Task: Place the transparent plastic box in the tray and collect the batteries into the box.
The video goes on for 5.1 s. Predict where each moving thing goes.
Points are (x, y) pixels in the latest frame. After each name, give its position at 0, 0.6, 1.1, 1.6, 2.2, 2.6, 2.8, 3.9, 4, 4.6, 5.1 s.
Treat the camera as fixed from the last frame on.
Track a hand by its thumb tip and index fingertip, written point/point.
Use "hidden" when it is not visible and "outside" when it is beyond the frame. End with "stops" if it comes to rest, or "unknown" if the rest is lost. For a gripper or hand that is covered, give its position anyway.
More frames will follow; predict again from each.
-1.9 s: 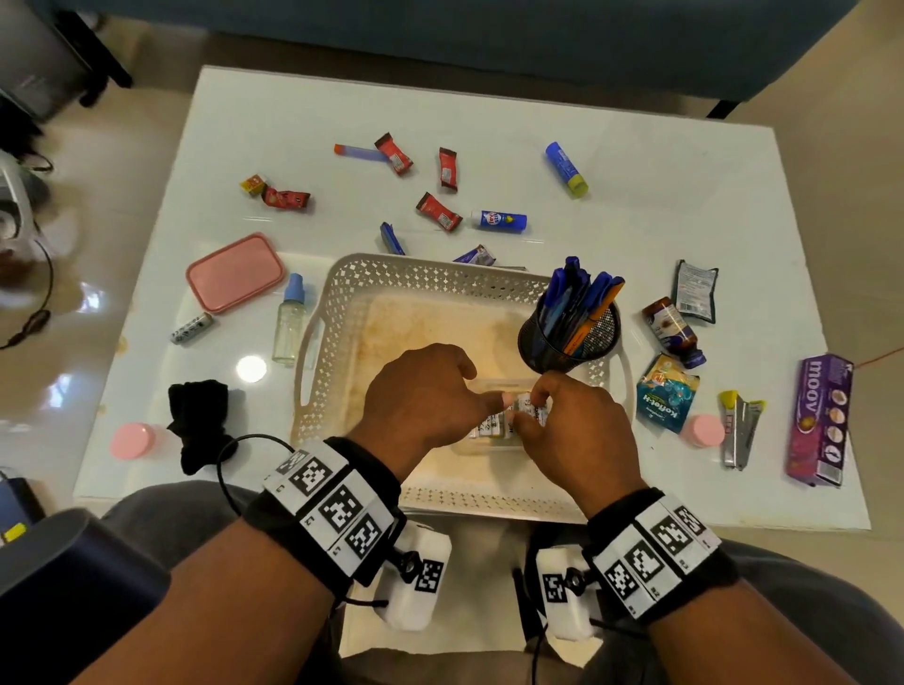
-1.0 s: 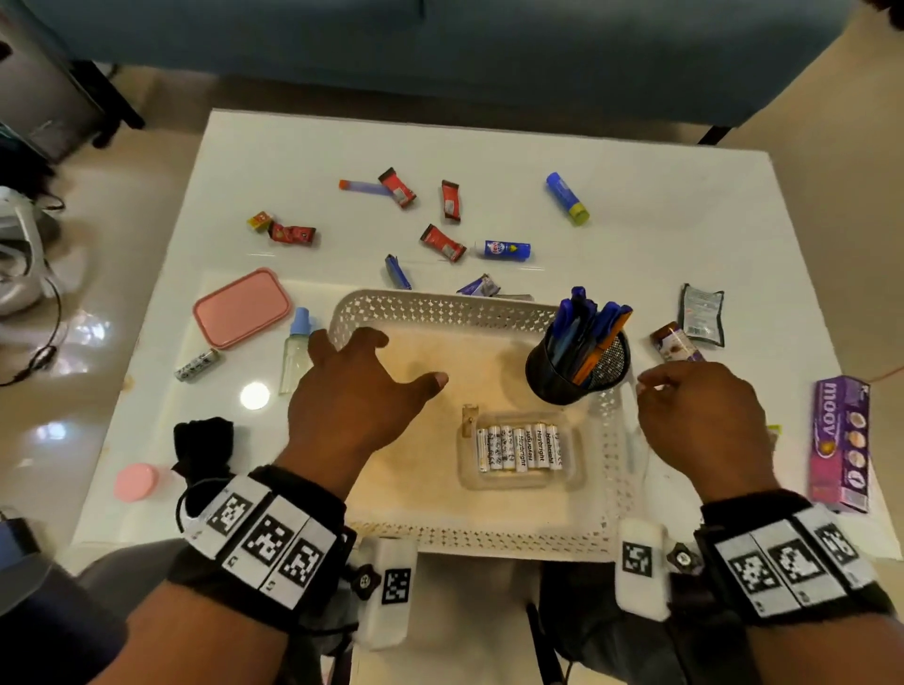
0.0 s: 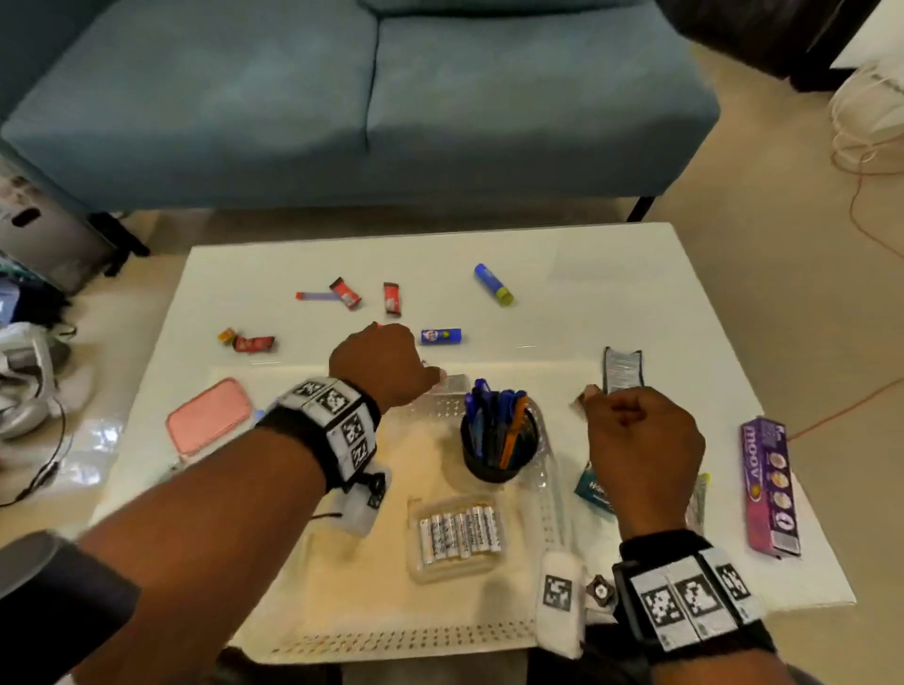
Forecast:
white battery: hidden hidden hidden (401, 556) (443, 543) (447, 541) (446, 540) hidden hidden hidden hidden
white battery: (164, 473) (164, 473) (164, 473) (164, 473) (164, 473) (164, 473) (164, 473) (171, 460) (199, 467) (434, 520) hidden
left hand: (448, 372)/(404, 367) (436, 375)/(413, 377) (422, 428)/(400, 450) (394, 525)/(391, 556) (440, 550)/(413, 548) (440, 549)/(417, 546) (439, 549)/(417, 547) (183, 470)/(140, 488) (172, 472)/(137, 492) (447, 524)/(420, 564) (427, 517)/(401, 523)
right hand: (595, 385)/(599, 406) (689, 390)/(688, 408) (589, 401)/(593, 419) (391, 572)/(401, 586) (468, 541)/(489, 563) (469, 533)/(493, 527) (466, 526)/(494, 523) (452, 520)/(485, 530) (463, 525)/(483, 535) (414, 571)/(422, 503) (452, 553)/(449, 513)

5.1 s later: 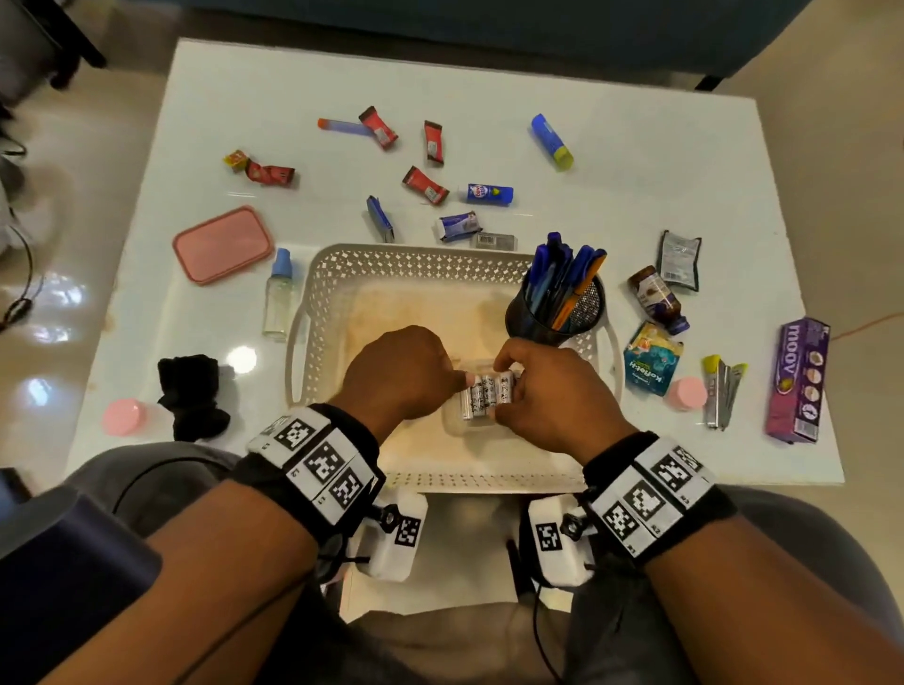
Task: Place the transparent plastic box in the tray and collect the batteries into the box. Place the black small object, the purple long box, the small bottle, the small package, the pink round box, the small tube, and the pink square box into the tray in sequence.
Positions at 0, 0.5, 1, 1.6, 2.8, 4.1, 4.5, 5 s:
transparent plastic box: (483, 398) (485, 394) (481, 394) (486, 393) (517, 383) (538, 404) stops
small black cloth bundle: (192, 395) (192, 395) (192, 395) (192, 395) (192, 395) (192, 395) (216, 383) (254, 363)
left hand: (473, 374)/(444, 378) (484, 402)/(441, 401) (466, 399)/(452, 400) (471, 380)/(451, 391) (493, 397)/(486, 383) (469, 323)/(443, 326) (199, 316)/(187, 325) (271, 351)/(267, 323)
right hand: (498, 409)/(497, 372) (491, 404)/(484, 370) (499, 398)/(491, 370) (470, 423)/(476, 373) (534, 414)/(520, 371) (521, 347)/(534, 352) (523, 380)/(525, 383) (542, 394)/(554, 395)

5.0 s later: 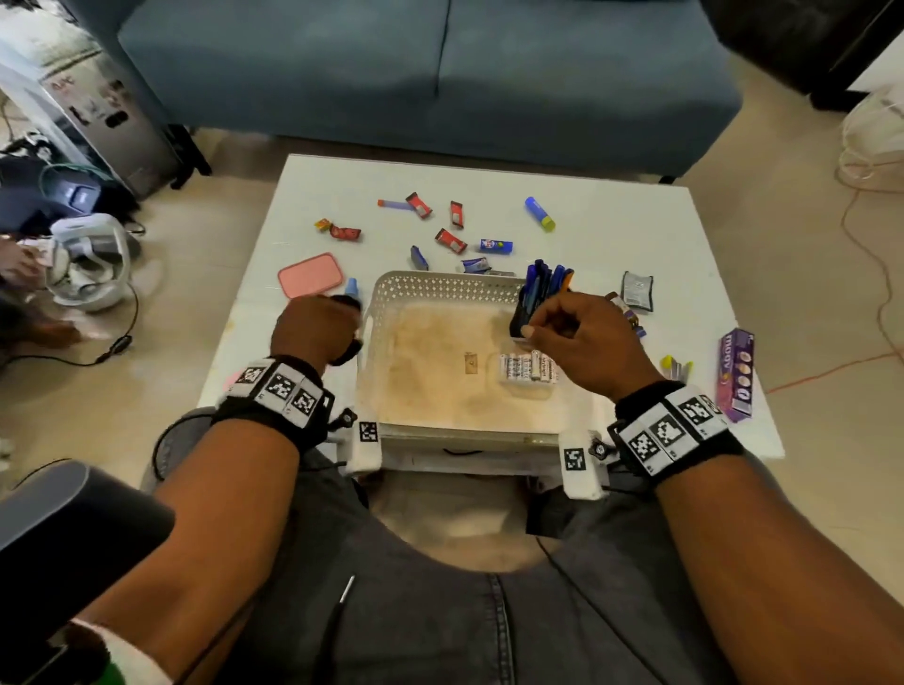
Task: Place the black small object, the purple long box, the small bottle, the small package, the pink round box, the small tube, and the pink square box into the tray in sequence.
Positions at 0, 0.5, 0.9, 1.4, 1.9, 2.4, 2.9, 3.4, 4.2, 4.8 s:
small black cloth bundle: (346, 328) (523, 387) (539, 403) (539, 408) (545, 406) (544, 405) (538, 411) stops
long purple box: (736, 373) (736, 373) (736, 373) (736, 373) (736, 373) (735, 346) (466, 330) (447, 394) (445, 412) (452, 412)
left hand: (355, 323)/(351, 310) (518, 390)/(510, 345) (516, 410)/(520, 397) (524, 425)/(525, 411) (525, 418)/(521, 403) (523, 408)/(520, 395) (419, 307)/(425, 330) (415, 363)/(405, 380) (430, 321)/(406, 346) (366, 312)/(343, 324)
right hand: (526, 330)/(533, 328) (534, 391)/(545, 376) (565, 401)/(567, 391) (561, 401)/(562, 388) (677, 326)/(706, 333) (700, 364)/(721, 361) (492, 368)/(510, 340) (487, 414)/(475, 385) (468, 404)/(470, 380) (486, 378)/(490, 359)

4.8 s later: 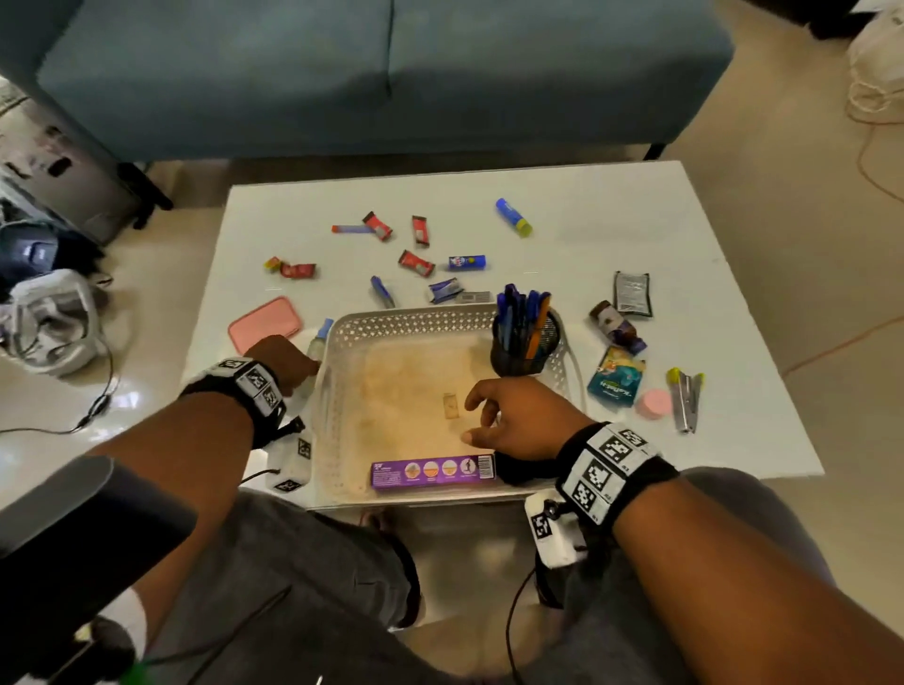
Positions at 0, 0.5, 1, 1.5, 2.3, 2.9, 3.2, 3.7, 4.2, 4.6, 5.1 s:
clear spray bottle with blue cap: (318, 343) (357, 370) (346, 406) (349, 438) (346, 459) stops
small brown bottle: (616, 326) (616, 326) (616, 326) (610, 318) (577, 276) (371, 395) (350, 424) (358, 430) stops
left hand: (326, 362)/(302, 380) (360, 395)/(333, 412) (377, 447)/(344, 444) (376, 471)/(352, 458) (418, 410)/(387, 386) (392, 405)/(378, 378) (361, 426)/(345, 402) (363, 442)/(345, 415) (378, 448)/(349, 417) (357, 435)/(345, 413) (367, 439)/(354, 415)
right hand: (461, 435)/(466, 408) (433, 419)/(438, 388) (640, 360)/(647, 372) (606, 332)/(629, 325) (595, 297)/(597, 285) (461, 380)/(465, 349) (463, 379)/(467, 352) (463, 379)/(468, 356) (459, 388)/(466, 365) stops

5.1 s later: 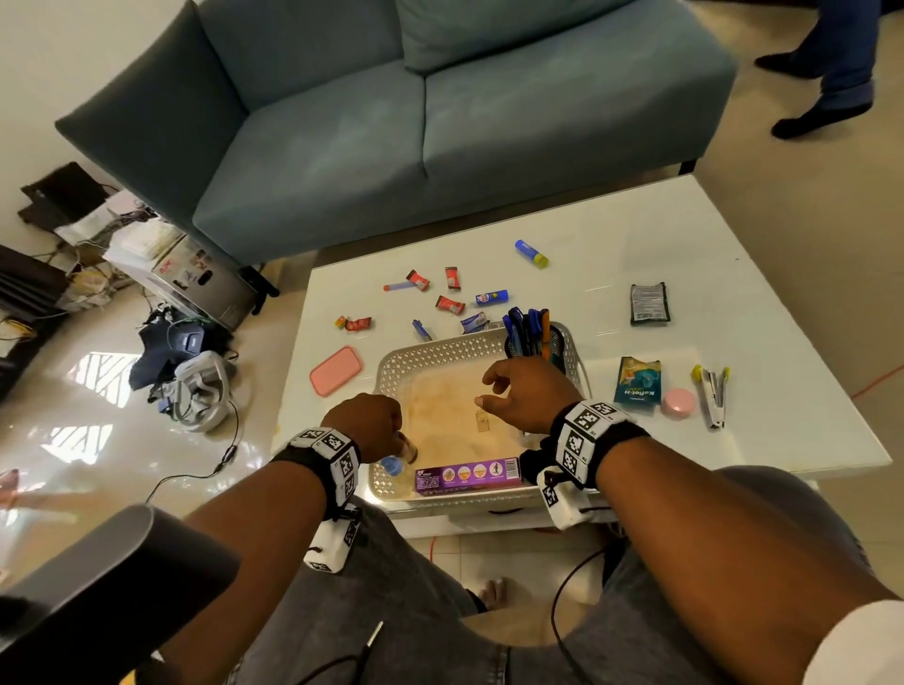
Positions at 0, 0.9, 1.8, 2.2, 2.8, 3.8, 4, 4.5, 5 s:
teal Koflet sachet: (638, 381) (638, 381) (638, 381) (606, 379) (552, 321) (444, 425) (445, 422) (457, 417) (449, 407)
left hand: (406, 448)/(395, 429) (409, 440)/(398, 422) (476, 388)/(456, 387) (489, 434)/(478, 442) (479, 416)/(476, 423) (461, 384)/(464, 419) (459, 383)/(465, 415) (470, 422)/(459, 402) (487, 425)/(479, 437)
right hand: (476, 396)/(484, 380) (479, 403)/(487, 384) (646, 337)/(661, 339) (644, 382)/(658, 381) (609, 317)/(630, 296) (483, 396)/(487, 408) (481, 404)/(489, 411) (505, 417)/(492, 415) (490, 430)/(484, 413)

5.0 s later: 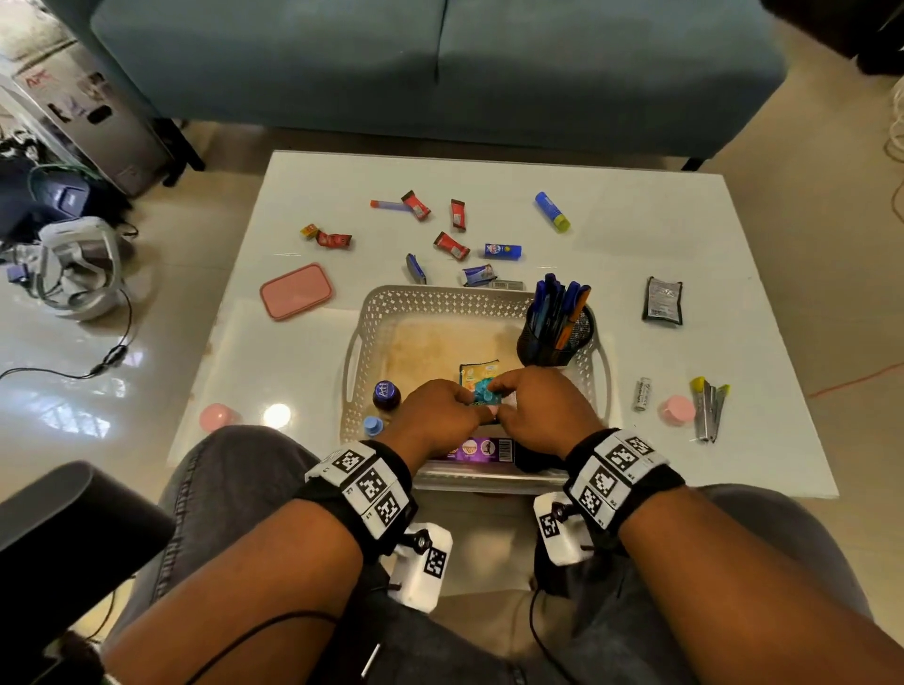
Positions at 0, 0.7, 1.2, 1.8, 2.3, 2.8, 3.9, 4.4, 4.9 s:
teal Koflet sachet: (482, 383) (467, 394) (481, 394) (480, 405) hidden hidden hidden hidden hidden
teal sachet with silver back: (662, 299) (661, 295) (660, 293) (601, 285) (485, 394) (478, 397) (486, 402) (488, 404) (493, 393)
left hand: (499, 404)/(481, 413) (496, 411)/(465, 403) (508, 416)/(478, 398) (484, 400)/(470, 397) (477, 396)/(454, 410) (458, 410)/(454, 375) (486, 413)/(470, 401) (484, 409)/(478, 383) (498, 403)/(493, 366)
right hand: (498, 408)/(490, 386) (598, 297)/(597, 304) (627, 341)/(642, 306) (606, 304)/(619, 283) (499, 403)/(507, 395) (496, 405)/(500, 404) (663, 398)/(682, 384) (678, 406)/(682, 398) (618, 367)/(631, 355)

